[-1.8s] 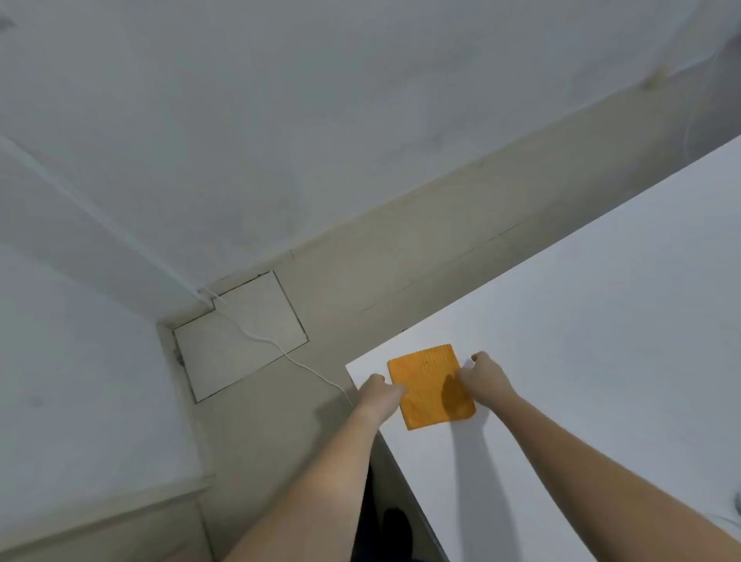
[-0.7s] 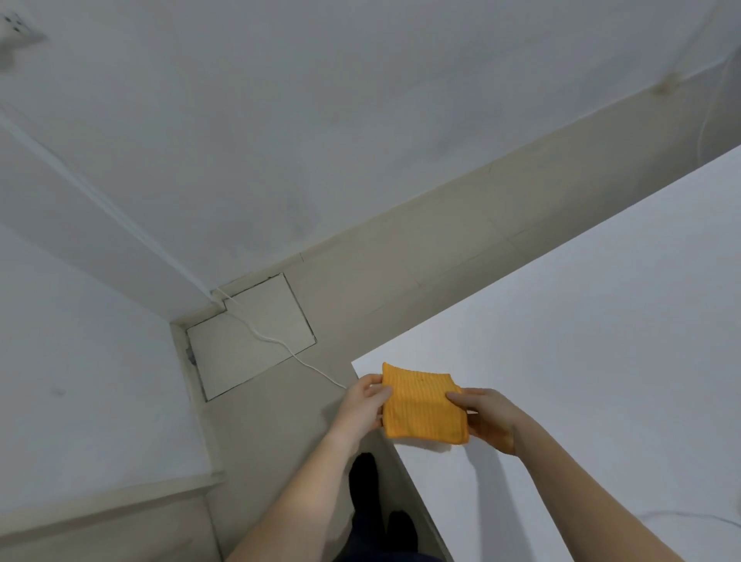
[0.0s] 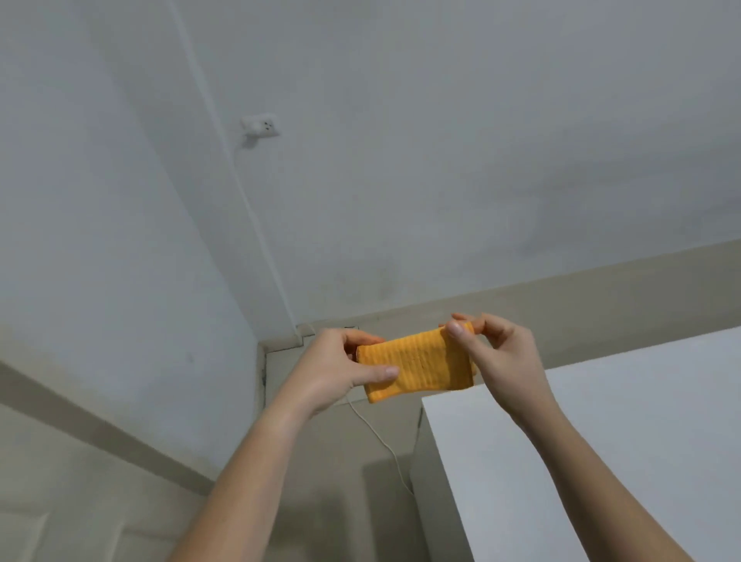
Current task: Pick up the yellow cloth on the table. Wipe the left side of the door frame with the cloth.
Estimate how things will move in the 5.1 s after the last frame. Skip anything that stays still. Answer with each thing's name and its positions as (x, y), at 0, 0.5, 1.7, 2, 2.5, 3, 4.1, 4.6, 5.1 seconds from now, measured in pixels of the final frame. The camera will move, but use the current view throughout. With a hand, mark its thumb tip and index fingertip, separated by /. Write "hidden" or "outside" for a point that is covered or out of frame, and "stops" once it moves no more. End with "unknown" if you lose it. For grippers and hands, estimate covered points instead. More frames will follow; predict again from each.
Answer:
yellow cloth: (417, 363) (220, 342) hidden hidden hidden hidden hidden hidden hidden
left hand: (403, 371)/(390, 346) (207, 346)/(216, 344) unknown
right hand: (449, 326)/(460, 349) (226, 315)/(220, 287) unknown

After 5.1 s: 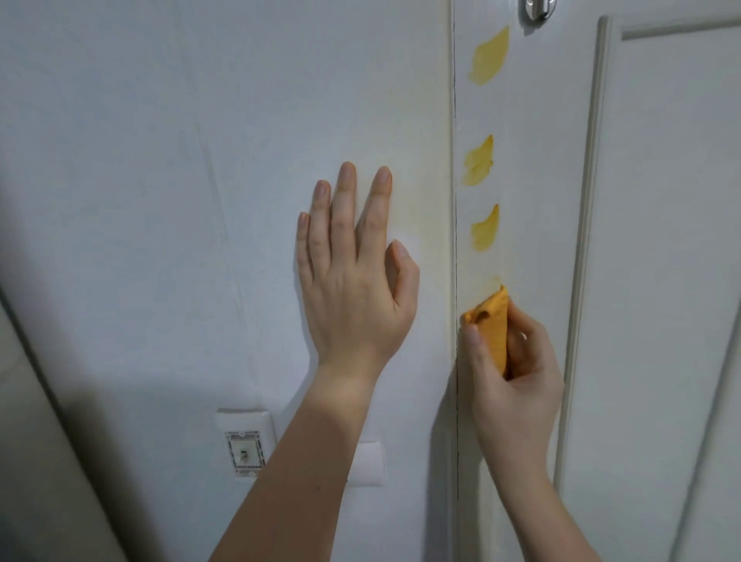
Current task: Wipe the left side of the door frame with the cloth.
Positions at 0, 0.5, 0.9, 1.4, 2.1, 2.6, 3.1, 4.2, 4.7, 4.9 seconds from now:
yellow cloth: (491, 328) (487, 312) (495, 294) (492, 245) (499, 216) (494, 180) (494, 115) (503, 60) (499, 27) outside
left hand: (388, 238)/(367, 172) (387, 237)/(366, 171) (387, 238)/(366, 172) (388, 239)/(367, 171) (376, 141)/(353, 57) (379, 141)/(356, 58) (379, 140)/(359, 55) (392, 47)/outside stops
right hand: (476, 327)/(500, 300) (509, 311)/(488, 299) (488, 294)/(502, 269) (482, 243)/(505, 217) (498, 209)/(505, 195) (484, 173)/(505, 154) (486, 113)/(504, 95) (500, 46)/(502, 41) (479, 20)/(501, 1) outside

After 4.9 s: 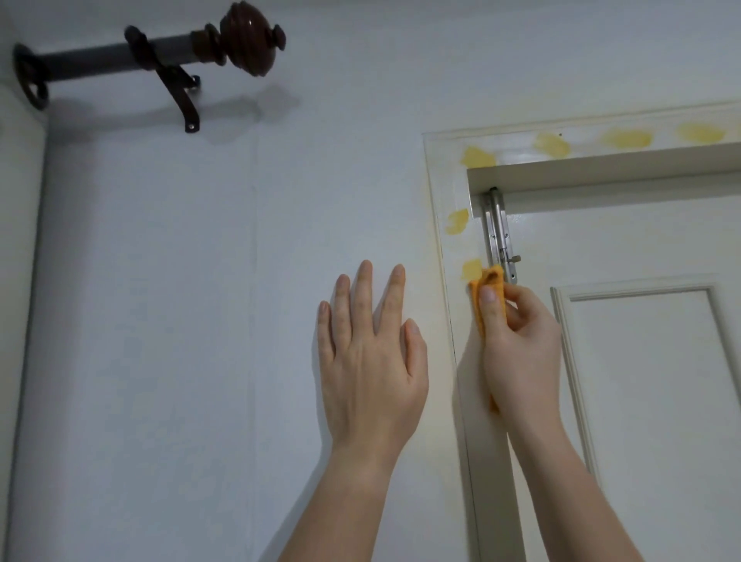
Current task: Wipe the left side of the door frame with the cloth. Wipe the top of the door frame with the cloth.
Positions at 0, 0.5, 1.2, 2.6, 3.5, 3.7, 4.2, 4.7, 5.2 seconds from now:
yellow cloth: (490, 287) (481, 275) (482, 240) (451, 191) (476, 164) (477, 149) (467, 163) (479, 150) (487, 166)
left hand: (406, 320)/(392, 265) (414, 283)/(401, 227) (415, 282)/(404, 226) (416, 283)/(409, 228) (416, 288)/(413, 231) (419, 280)/(411, 226) (418, 282)/(411, 226) (415, 284)/(409, 228) (421, 284)/(409, 230)
right hand: (490, 285)/(480, 285) (476, 272)/(476, 268) (477, 232)/(475, 235) (458, 206)/(461, 181) (494, 176)/(490, 153) (499, 163)/(493, 140) (485, 176)/(479, 157) (501, 150)/(489, 148) (512, 184)/(502, 157)

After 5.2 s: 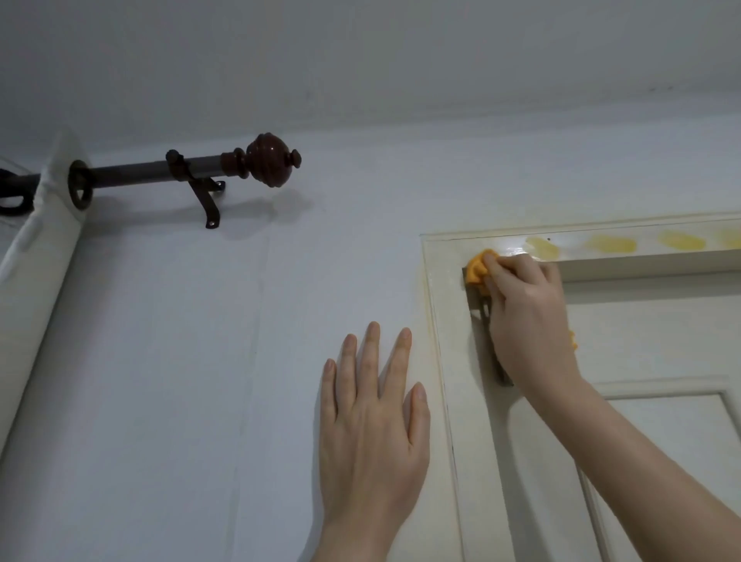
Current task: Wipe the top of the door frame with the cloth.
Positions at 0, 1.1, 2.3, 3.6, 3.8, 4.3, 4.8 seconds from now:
yellow cloth: (479, 270) (499, 259) (533, 262) (561, 251) (576, 262) (626, 247) (622, 261)
left hand: (417, 389)/(405, 331) (481, 350)/(453, 293) (479, 362)/(447, 301) (480, 365)/(444, 308) (489, 374)/(450, 315) (513, 390)/(479, 324) (570, 395)/(540, 330)
right hand: (504, 288)/(493, 263) (530, 281)/(509, 264) (560, 271)/(544, 253) (591, 262)/(574, 249) (607, 271)/(590, 258) (655, 253)/(637, 247) (654, 269)/(637, 257)

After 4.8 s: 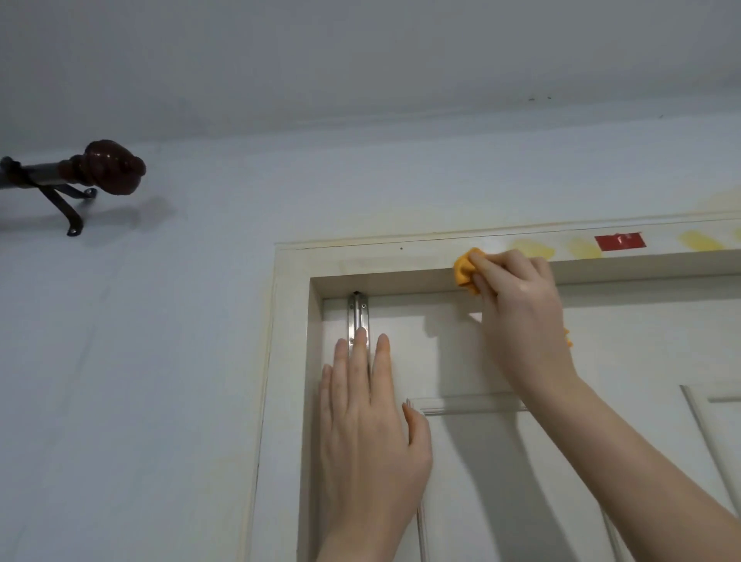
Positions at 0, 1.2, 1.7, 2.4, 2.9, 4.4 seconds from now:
yellow cloth: (467, 271) (539, 252) (564, 266) (576, 262) (575, 251) (716, 246)
left hand: (403, 410)/(379, 342) (477, 392)/(450, 343) (477, 393)/(447, 344) (504, 392)/(475, 344) (528, 387)/(496, 339) (629, 381)/(593, 330)
right hand: (496, 279)/(480, 267) (568, 259)/(548, 251) (590, 271)/(575, 256) (602, 266)/(586, 252) (605, 251)/(586, 242) outside/(727, 238)

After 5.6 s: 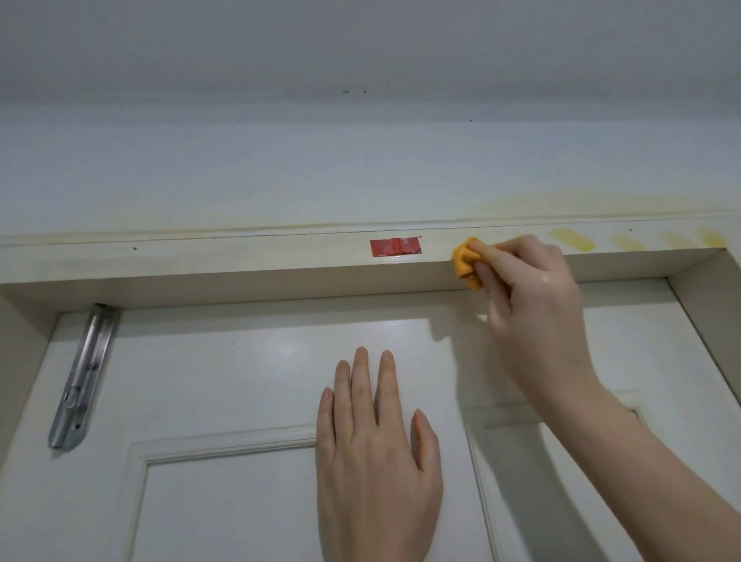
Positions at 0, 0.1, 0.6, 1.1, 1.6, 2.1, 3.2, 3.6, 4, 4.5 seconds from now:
yellow cloth: (467, 262) (471, 249) (533, 261) (510, 252) (540, 249) (565, 264) (599, 254) (630, 255) (645, 255) (643, 250)
left hand: (414, 416)/(383, 359) (414, 415)/(384, 358) (453, 415)/(422, 355) (491, 405)/(458, 348) (494, 405)/(462, 347) (510, 393)/(476, 333) (524, 392)/(492, 334) (535, 388)/(504, 332) (565, 386)/(531, 331) (573, 381)/(536, 329)
right hand: (493, 263)/(480, 248) (499, 249)/(484, 236) (558, 264)/(544, 247) (539, 255)/(523, 242) (569, 255)/(555, 235) (594, 273)/(579, 251) (630, 259)/(613, 241) (662, 263)/(646, 239) (675, 263)/(660, 242) (672, 256)/(657, 239)

